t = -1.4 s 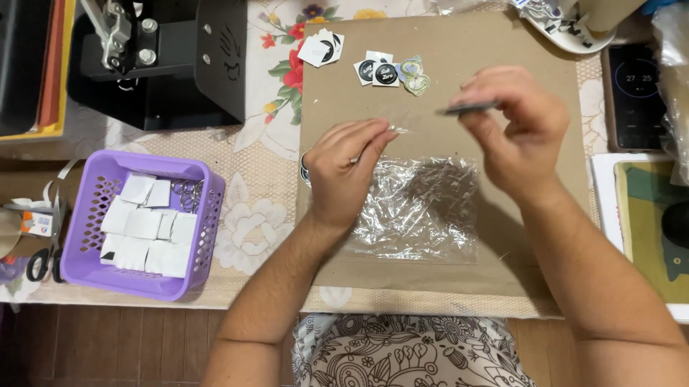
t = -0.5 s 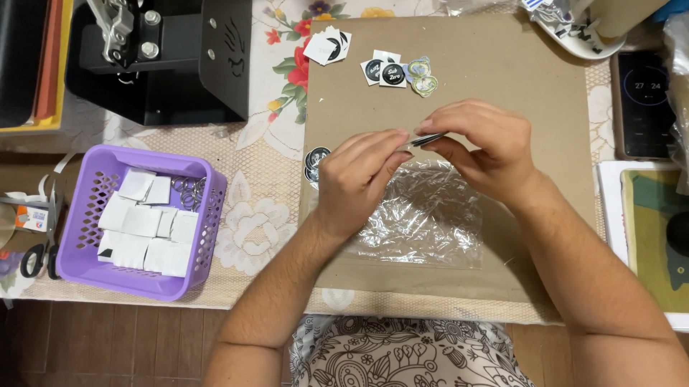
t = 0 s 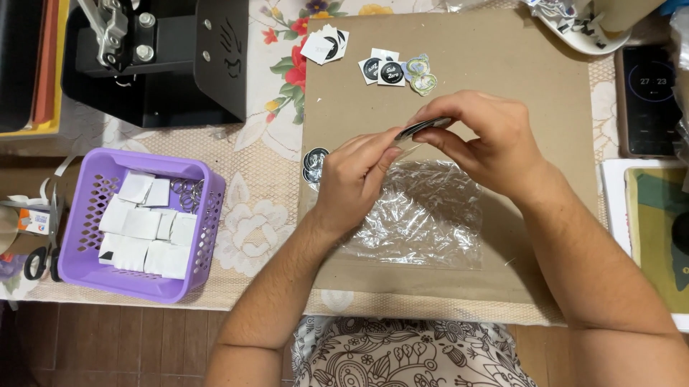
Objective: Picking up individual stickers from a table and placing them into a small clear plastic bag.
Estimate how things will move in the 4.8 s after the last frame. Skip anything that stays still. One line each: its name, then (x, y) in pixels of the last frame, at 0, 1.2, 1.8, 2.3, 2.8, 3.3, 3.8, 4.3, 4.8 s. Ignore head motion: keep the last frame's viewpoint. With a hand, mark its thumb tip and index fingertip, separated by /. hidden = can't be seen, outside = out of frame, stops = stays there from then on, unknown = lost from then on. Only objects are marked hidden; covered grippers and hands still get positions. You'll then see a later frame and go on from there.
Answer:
small clear plastic bag: (403, 148) (388, 151) (384, 147) (384, 149) (385, 148) (390, 149) (393, 149) (396, 146) (395, 153)
larger stack of round black stickers: (422, 128) (422, 133) (410, 129) (445, 120) (443, 135) stops
round black sticker with white back: hidden hidden hidden (393, 130) (395, 125) (408, 123) (409, 122) (411, 117) (404, 125)
round black sticker with white back: hidden hidden hidden (415, 132) (423, 152) stops
left hand: (397, 147)/(405, 126) (397, 148)/(400, 122) (396, 146)/(389, 116) (387, 140)/(381, 110) (385, 135)/(380, 118) (388, 138)/(384, 129) (386, 141)/(386, 140) (386, 138)/(386, 139) (392, 141)/(387, 142)
right hand: (412, 128)/(415, 115) (407, 129)/(402, 124) (410, 127)/(407, 108) (442, 103)/(434, 89) (391, 136)/(395, 112) (405, 126)/(407, 109) (406, 125)/(409, 107) (407, 118)/(412, 103) (405, 126)/(416, 110)

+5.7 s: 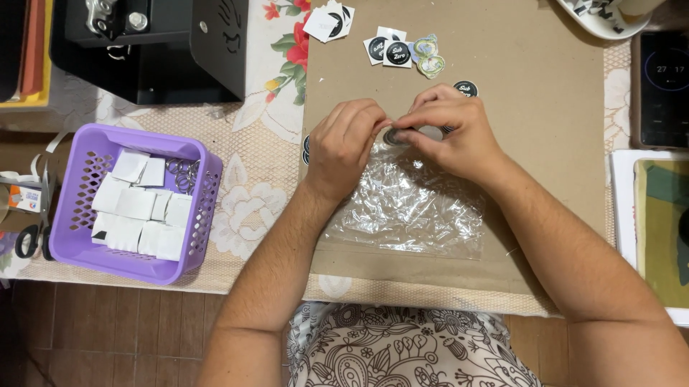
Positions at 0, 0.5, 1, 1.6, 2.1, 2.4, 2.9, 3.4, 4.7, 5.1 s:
small clear plastic bag: (392, 140) (394, 142) (392, 139) (379, 136) (384, 114) (382, 114) (381, 122) (390, 122) stops
round black sticker with white back: (396, 135) (411, 111) (401, 117) (372, 157) (389, 138) (382, 136) hidden hidden hidden hidden
round black sticker with white back: (430, 135) (430, 135) (430, 135) (430, 135) (430, 135) (428, 136) (427, 123) (415, 106) hidden hidden
left hand: (392, 117)/(383, 119) (397, 124)/(389, 122) (393, 124)/(389, 122) (387, 114)/(369, 91) (369, 103)/(371, 96) (366, 101)/(371, 92) (385, 108)/(382, 100) (389, 118)/(388, 110) stops
right hand: (399, 128)/(397, 122) (414, 107)/(424, 99) (401, 119)/(405, 112) (385, 136)/(386, 133) (429, 159)/(430, 129) (432, 147)/(435, 130) (429, 133)/(435, 122) (422, 101)/(429, 98) (457, 74)/(463, 62) (462, 105)/(474, 86)

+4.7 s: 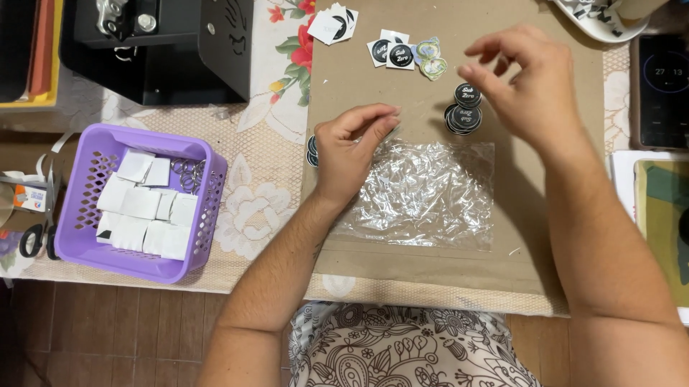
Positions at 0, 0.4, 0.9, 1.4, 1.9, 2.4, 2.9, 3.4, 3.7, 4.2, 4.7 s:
small clear plastic bag: (396, 123) (398, 123) (399, 123) (400, 122) (401, 119) (405, 123) (407, 129) (401, 133) (397, 114) (422, 109) (431, 109)
larger stack of round black stickers: (464, 114) (464, 113) (463, 125) (463, 128) (461, 81) (427, 108) (417, 119) (401, 132) (393, 122) (425, 124) (430, 127)
left hand: (395, 122)/(394, 112) (395, 121)/(394, 112) (396, 122)/(394, 112) (396, 121)/(394, 111) (396, 122)/(394, 111) (400, 125)/(399, 116) (403, 129)/(401, 117) (389, 115)/(395, 110) (363, 111)/(382, 89) (352, 110)/(380, 86) (416, 144)/(410, 107)
right hand: (459, 76)/(465, 65) (464, 107)/(475, 88) (474, 135)/(465, 107) (466, 141)/(457, 112) (462, 90)/(468, 78) (427, 113)/(431, 105) (419, 129)/(432, 114) (413, 130)/(418, 117) (421, 117)/(425, 110) (437, 92)/(438, 97) (442, 89)/(444, 90)

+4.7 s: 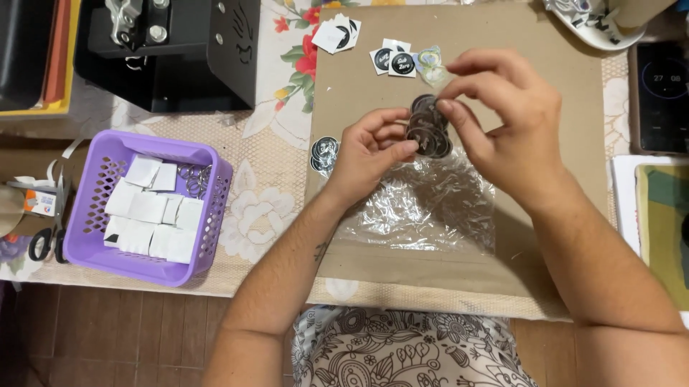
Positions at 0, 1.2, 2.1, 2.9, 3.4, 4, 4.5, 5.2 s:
small clear plastic bag: (431, 112) (425, 126) (424, 126) (426, 122) (424, 126) (424, 128) (429, 125) (426, 130)
left hand: (417, 147)/(411, 110) (417, 147)/(415, 120) (413, 141)/(413, 119) (415, 144)/(414, 126) (411, 139)/(414, 127) (404, 137)/(413, 131) (418, 145)/(412, 117) (422, 155)/(418, 118)
right hand: (441, 92)/(443, 94) (434, 122)/(447, 116) (440, 119)/(456, 115) (433, 111)/(457, 111) (436, 121)/(452, 115) (440, 140)/(465, 134) (448, 138)/(447, 126) (436, 131)/(436, 122)

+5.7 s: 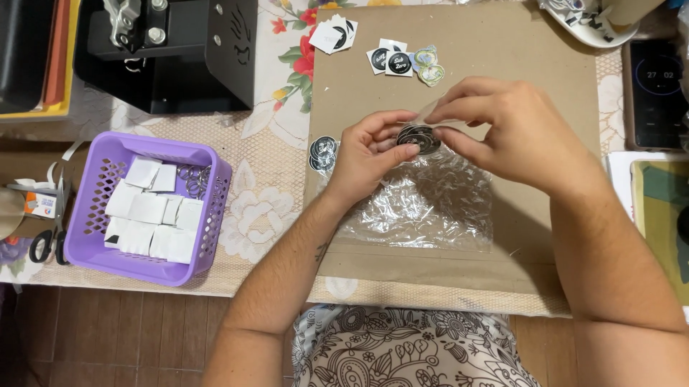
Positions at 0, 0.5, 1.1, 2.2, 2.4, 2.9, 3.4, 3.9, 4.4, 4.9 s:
small clear plastic bag: (422, 129) (334, 68) (294, 75) (282, 72) (293, 72) (335, 111) (357, 124) (364, 125) (371, 129) (371, 128)
large crinkled clear plastic bag: (411, 198) (411, 198) (422, 215) (498, 208) stops
larger stack of round black stickers: (418, 139) (334, 93) (300, 97) (289, 96) (296, 98) (324, 114) (346, 127) (359, 132) (364, 138) (369, 136)
smaller stack of round black stickers: (323, 153) (323, 153) (323, 153) (317, 155) (316, 157) (401, 112) (366, 110) (365, 123) (375, 111) (368, 118)
left hand: (418, 152)/(414, 116) (341, 103)/(325, 71) (298, 105)/(280, 84) (288, 103)/(267, 82) (295, 105)/(276, 83) (321, 121)/(313, 107) (341, 132)/(339, 119) (361, 144)/(353, 119) (368, 147)/(360, 123) (370, 149)/(360, 119)
right hand: (436, 137)/(426, 130) (393, 117)/(393, 101) (383, 191)/(366, 137) (324, 171)/(309, 143) (320, 161)/(308, 152) (388, 117)/(404, 115) (381, 106)/(376, 102) (364, 122)/(375, 113) (375, 115)/(381, 111) (376, 118)/(379, 112)

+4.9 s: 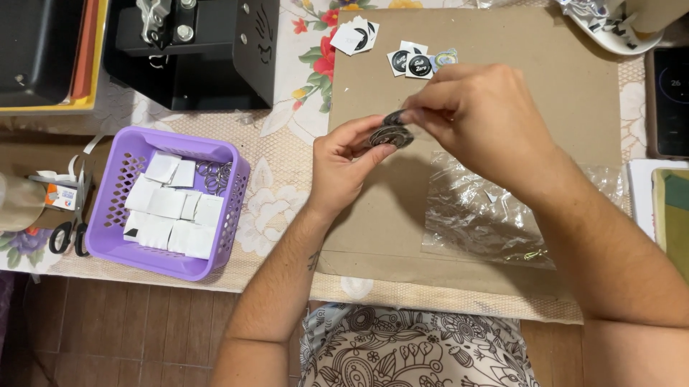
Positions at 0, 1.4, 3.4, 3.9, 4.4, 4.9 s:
small clear plastic bag: (393, 129) (361, 132) stops
large crinkled clear plastic bag: (523, 212) (515, 214) (475, 206) stops
larger stack of round black stickers: (391, 137) (357, 145) stops
clear packet of blue and white stickers: (581, 8) hidden (564, 7) (571, 5) hidden hidden
left hand: (393, 150)/(384, 120) (446, 196)/(451, 171) (406, 179)/(411, 170) (404, 184)/(411, 170) (405, 190)/(414, 179) (408, 190)/(415, 181)
right hand: (404, 119)/(406, 113) (540, 188)/(552, 182) (543, 11)/(575, 8) (553, 14)/(584, 17) unknown

